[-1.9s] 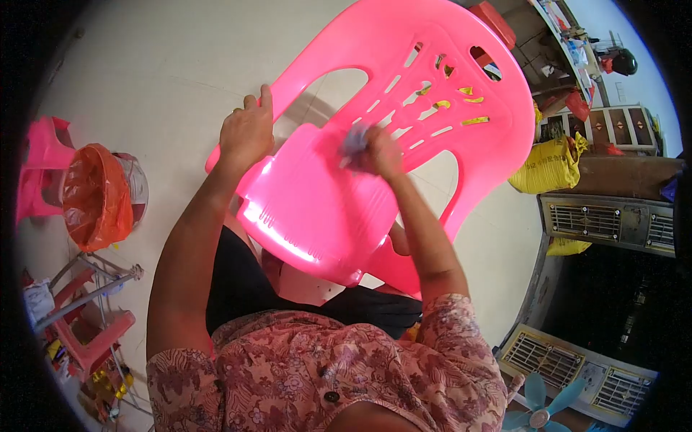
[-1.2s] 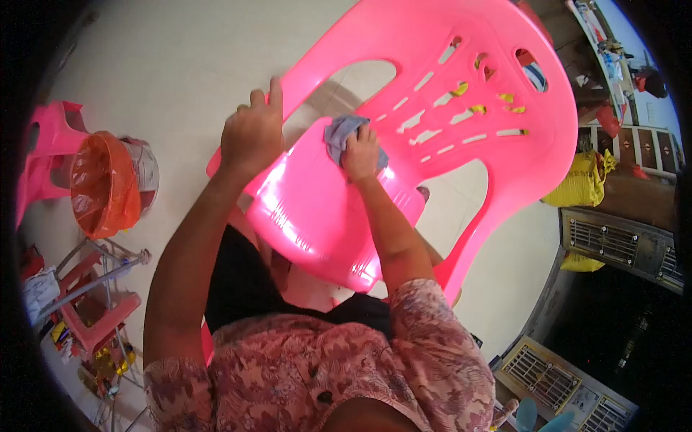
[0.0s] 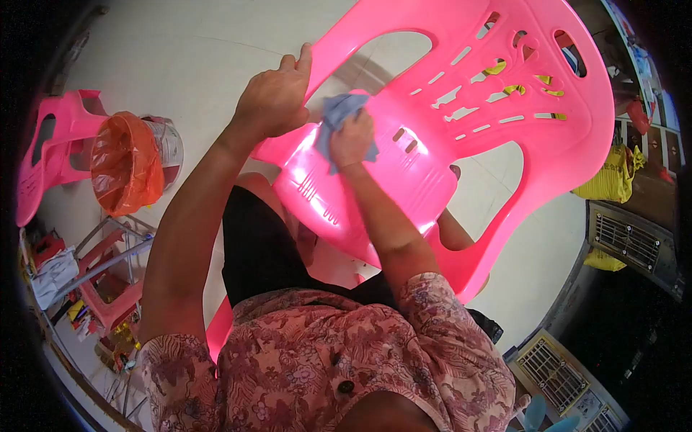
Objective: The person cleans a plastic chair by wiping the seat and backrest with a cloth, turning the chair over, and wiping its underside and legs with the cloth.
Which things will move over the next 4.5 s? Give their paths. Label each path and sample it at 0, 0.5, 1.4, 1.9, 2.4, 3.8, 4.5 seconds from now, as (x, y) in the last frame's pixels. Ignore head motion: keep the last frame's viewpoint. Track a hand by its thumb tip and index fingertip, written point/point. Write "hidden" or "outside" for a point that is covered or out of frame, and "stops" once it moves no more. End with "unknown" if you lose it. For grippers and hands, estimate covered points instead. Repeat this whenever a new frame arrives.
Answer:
pink plastic armchair: (402, 149) (400, 160) (404, 165) (401, 171) (388, 138) (379, 133) (362, 124)
blue-gray cloth: (342, 121) (341, 239) (401, 206) (356, 229) (421, 194) (363, 225) (285, 178)
left hand: (293, 105)/(302, 46) (293, 101)/(304, 47) (295, 97)/(308, 47) (297, 97)/(308, 48) (281, 90)/(266, 39) (268, 98)/(253, 52) (262, 107)/(246, 59)
right hand: (340, 130)/(347, 122) (342, 254)/(343, 239) (405, 220)/(416, 217) (364, 241)/(380, 232) (431, 208)/(441, 198) (385, 216)/(377, 205) (282, 198)/(291, 175)

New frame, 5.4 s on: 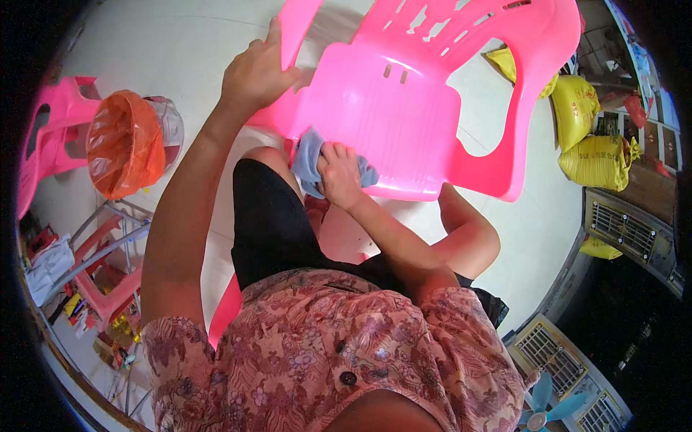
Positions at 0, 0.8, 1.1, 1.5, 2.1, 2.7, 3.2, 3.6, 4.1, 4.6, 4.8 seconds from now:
pink plastic armchair: (394, 86) (395, 73) (406, 80) (414, 89) (422, 76) (414, 80) (447, 99) (559, 389) (412, 370) (449, 311) (474, 312)
blue-gray cloth: (314, 162) (407, 90) (404, 145) (460, 192) (524, 90) (525, 159) (565, 198) (390, 413) (305, 385) (548, 301) (428, 401)
left hand: (286, 69)/(274, 20) (288, 64)/(281, 13) (296, 66)/(285, 13) (290, 66)/(281, 15) (291, 74)/(284, 17) (297, 70)/(283, 17) (244, 109)/(219, 59) unknown
right hand: (322, 175)/(320, 160) (418, 91)/(422, 84) (415, 153)/(420, 149) (467, 212)/(481, 196) (525, 77)/(544, 88) (526, 161)/(521, 153) (561, 222)/(563, 189) (378, 426)/(396, 407) (336, 397)/(322, 387) (521, 319)/(547, 305) (419, 406)/(445, 400)

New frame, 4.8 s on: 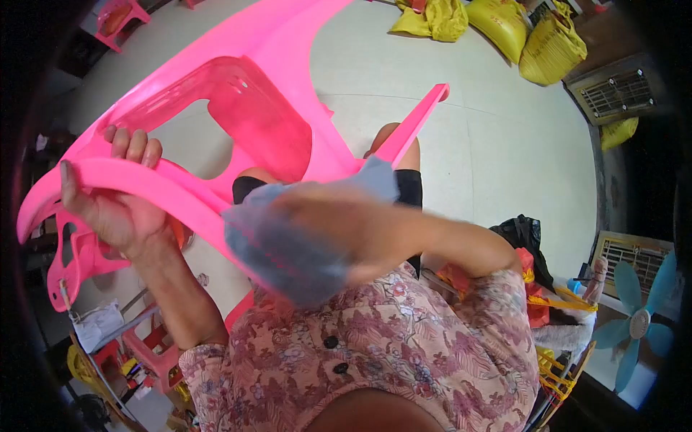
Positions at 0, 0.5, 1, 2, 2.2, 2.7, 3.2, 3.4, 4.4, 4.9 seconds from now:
pink plastic armchair: (247, 121) (286, 74) (291, 106) (209, 41) (213, 57) (238, 74) (231, 107) (238, 94) (274, 77) (275, 82)
blue-gray cloth: (292, 240) (369, 171) (405, 168) (273, 107) (286, 97) outside (335, 189) (338, 178) (311, 123) (361, 80)
left hand: (64, 170)/(107, 134) (51, 225)/(72, 128) (102, 309)/(111, 190) (104, 325)/(103, 205) (114, 359)/(99, 222) (115, 337)/(106, 213) (76, 218)/(103, 155) (75, 168)/(109, 126) (151, 19)/(169, 33) (159, 68)/(162, 72)
right hand: (324, 277)/(288, 218) (383, 183)/(372, 169) (358, 218)/(373, 196) (319, 146)/(314, 97) (332, 94)/(324, 58) (405, 3)/outside (376, 211)/(366, 189) (358, 242)/(346, 222) (325, 152)/(332, 142) (372, 87)/(364, 75)

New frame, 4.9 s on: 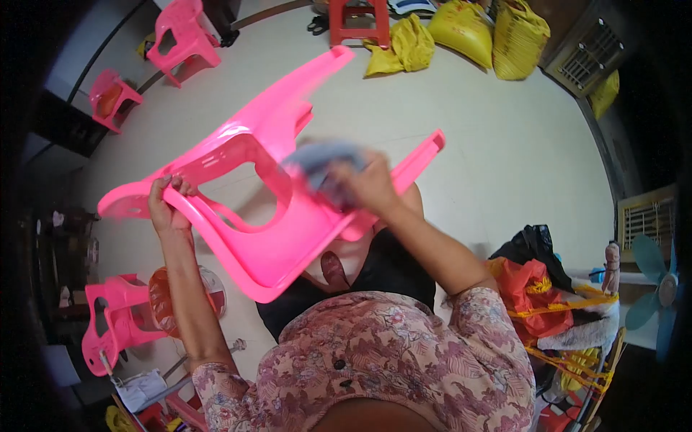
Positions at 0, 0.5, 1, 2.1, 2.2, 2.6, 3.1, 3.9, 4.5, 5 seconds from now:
pink plastic armchair: (265, 173) (229, 168) (267, 189) (321, 298) (311, 305) (310, 316) (317, 263) (302, 270) (294, 242) (289, 222)
blue-gray cloth: (324, 167) hidden hidden (300, 229) (335, 180) (292, 160) (307, 144) (312, 154) (325, 87) (315, 108)
left hand: (166, 177)/(169, 179) (162, 287)/(137, 240) (231, 273)/(231, 262) outside/(239, 408) outside/(244, 415) outside/(243, 371) (176, 400)/(233, 320) (194, 431)/(234, 336) (191, 417)/(237, 321) (145, 345)/(205, 290)
right hand: (335, 171)/(327, 161) (395, 30)/(355, 20) (241, 164)/(256, 129) (303, 208)/(300, 197) (353, 121)/(349, 124) (250, 160)/(245, 147) (269, 149)/(272, 142) (262, 154)/(260, 143) (250, 48)/(248, 34) (270, 118)/(269, 116)

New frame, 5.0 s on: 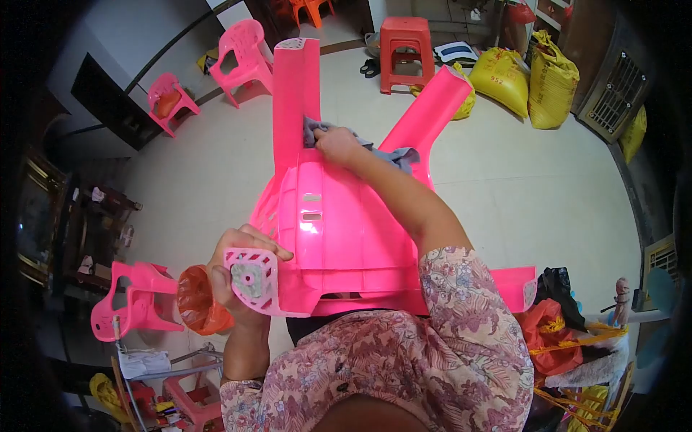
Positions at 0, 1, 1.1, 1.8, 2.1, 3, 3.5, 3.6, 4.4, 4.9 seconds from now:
pink plastic armchair: (335, 211) (336, 215) (343, 215) (362, 207) (354, 210) (337, 209) (313, 215) (299, 232) (213, 268) (218, 265)
blue-gray cloth: (362, 146) (346, 145) (351, 147) (372, 135) (368, 148) (362, 148) (365, 160) (340, 160) (281, 177) (281, 178)
left hand: (204, 271)/(262, 250) (209, 328)/(262, 283) (210, 317)/(269, 277) (194, 331)/(273, 281) (206, 342)/(274, 300) (214, 351)/(264, 288) (204, 311)/(264, 270) (201, 286)/(266, 256) (250, 322)/(249, 290) (258, 328)/(253, 291)
right hand: (324, 149)/(323, 147) (302, 151)/(308, 142) (296, 152)/(306, 145) (362, 132)/(367, 135) (317, 140)/(322, 116) (294, 149)/(303, 140) (310, 152)/(320, 135) (296, 169)/(299, 155) (287, 192)/(285, 188) (289, 204)/(282, 200)

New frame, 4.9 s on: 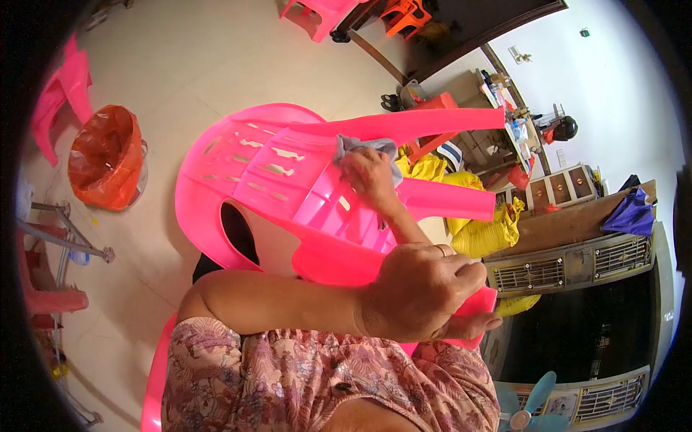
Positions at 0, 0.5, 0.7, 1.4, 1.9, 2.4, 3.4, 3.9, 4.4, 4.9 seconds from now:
pink plastic armchair: (322, 194) (338, 203) (331, 201) (326, 197) (315, 198) (306, 208) (480, 278) (467, 266) (448, 250) (449, 248)
blue-gray cloth: (365, 151) (360, 157) (362, 180) (369, 142) (355, 153) (343, 195) (400, 212) (409, 215) (380, 208) (397, 204)
left hand: (489, 321)/(462, 287) (480, 324)/(453, 286) (486, 318)/(458, 282) (484, 325)/(458, 282) (473, 340)/(450, 296) (476, 342)/(452, 298) (477, 338)/(444, 302) (444, 369)/(427, 308) (405, 357)/(416, 306) (406, 366)/(410, 311)
right hand: (346, 174)/(344, 165) (341, 178)/(339, 171) (333, 199)/(327, 190) (351, 166)/(348, 159) (342, 189)/(334, 178) (311, 245)/(303, 230) (362, 178)/(370, 166) (443, 202)/(443, 202) (390, 175)/(386, 169) (406, 150)/(409, 142)

